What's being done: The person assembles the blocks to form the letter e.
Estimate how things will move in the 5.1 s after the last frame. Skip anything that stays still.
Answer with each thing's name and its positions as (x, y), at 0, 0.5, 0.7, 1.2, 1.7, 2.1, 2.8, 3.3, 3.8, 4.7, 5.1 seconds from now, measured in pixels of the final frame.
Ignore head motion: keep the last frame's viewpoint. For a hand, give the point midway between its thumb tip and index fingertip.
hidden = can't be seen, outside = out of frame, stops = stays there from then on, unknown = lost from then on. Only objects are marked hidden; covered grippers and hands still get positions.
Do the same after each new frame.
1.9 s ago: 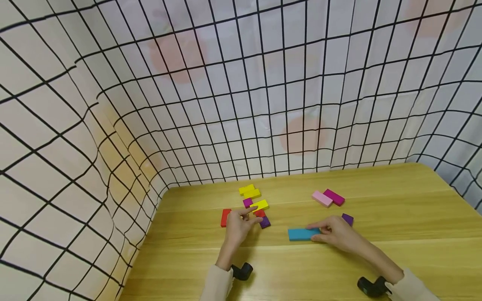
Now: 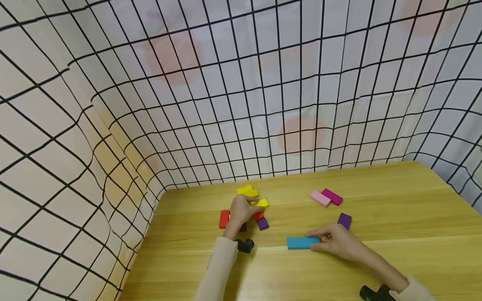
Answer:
long blue block: (304, 242) (302, 243) (302, 243) (303, 243) (301, 246) (301, 246) (301, 251) stops
yellow rectangular block: (261, 203) (262, 203) (265, 213) (269, 241) (273, 248) (273, 247) (275, 252) stops
left hand: (265, 203) (266, 203) (270, 214) (274, 242) (279, 248) (279, 248) (281, 252) (282, 252) (282, 252) (263, 234) (256, 230)
right hand: (310, 240) (309, 240) (309, 240) (310, 241) (308, 244) (308, 245) (308, 247) (309, 249) (309, 249) (322, 234) (333, 225)

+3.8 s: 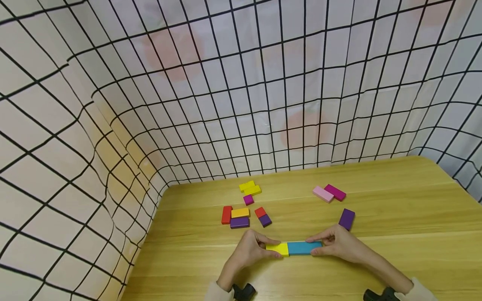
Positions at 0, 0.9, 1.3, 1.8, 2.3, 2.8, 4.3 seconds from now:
left hand: (284, 249) (265, 230) (258, 226) (255, 226) (250, 224) (258, 223) (268, 223)
right hand: (312, 245) (324, 230) (336, 222) (347, 220) stops

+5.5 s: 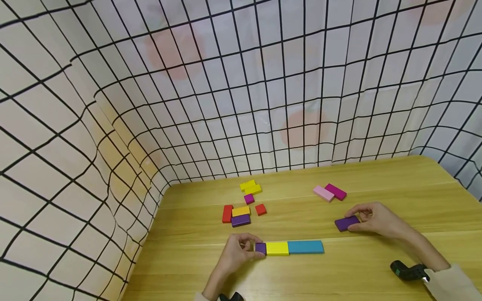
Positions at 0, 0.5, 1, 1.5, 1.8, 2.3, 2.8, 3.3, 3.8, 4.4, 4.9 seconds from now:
purple rectangular block: (346, 222) (345, 223) (338, 226) (336, 228) (333, 229) (331, 230) (324, 231) (322, 233) stops
left hand: (267, 249) (268, 247) (283, 245) (301, 246) stops
right hand: (349, 221) (348, 221) (340, 225) (337, 227) (335, 229) (331, 230) (325, 231) (324, 229) (325, 231) (322, 228) (322, 225)

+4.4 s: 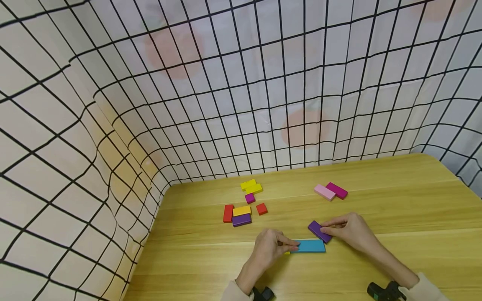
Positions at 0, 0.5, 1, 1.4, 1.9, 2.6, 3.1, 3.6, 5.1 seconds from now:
light pink block: (325, 191) (325, 191) (323, 192) (322, 191) (323, 196) (307, 206) (301, 211) (300, 214) (302, 215)
right hand: (323, 227) (324, 224) (329, 195) (324, 192) (326, 195) (312, 207) (305, 213) (306, 215) (325, 193)

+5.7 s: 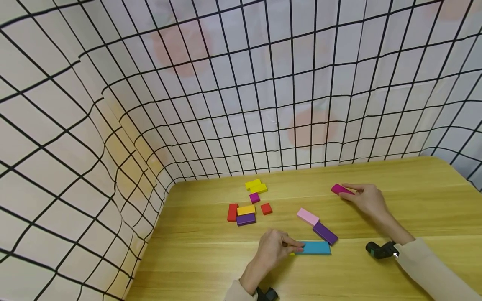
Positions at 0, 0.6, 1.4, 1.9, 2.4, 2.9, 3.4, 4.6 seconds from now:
magenta rectangular block: (342, 191) (340, 193) (323, 196) (303, 200) (298, 202) (289, 203) (285, 207) (286, 210)
right hand: (344, 188) (343, 191) (325, 195) (306, 198) (301, 200) (293, 201) (289, 206) (290, 209)

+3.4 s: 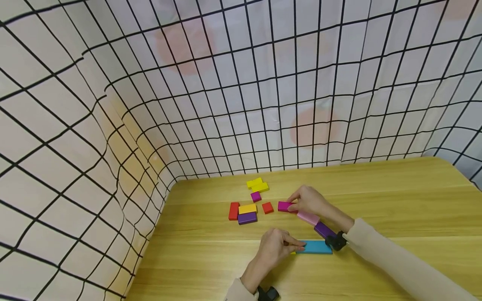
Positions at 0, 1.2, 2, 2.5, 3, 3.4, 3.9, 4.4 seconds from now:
left hand: (306, 244) (306, 245) (306, 245) (307, 244) (306, 240) (276, 226) (251, 217) (248, 216)
right hand: (290, 205) (291, 208) (291, 208) (291, 207) (309, 207) (329, 211) (325, 232) (324, 244)

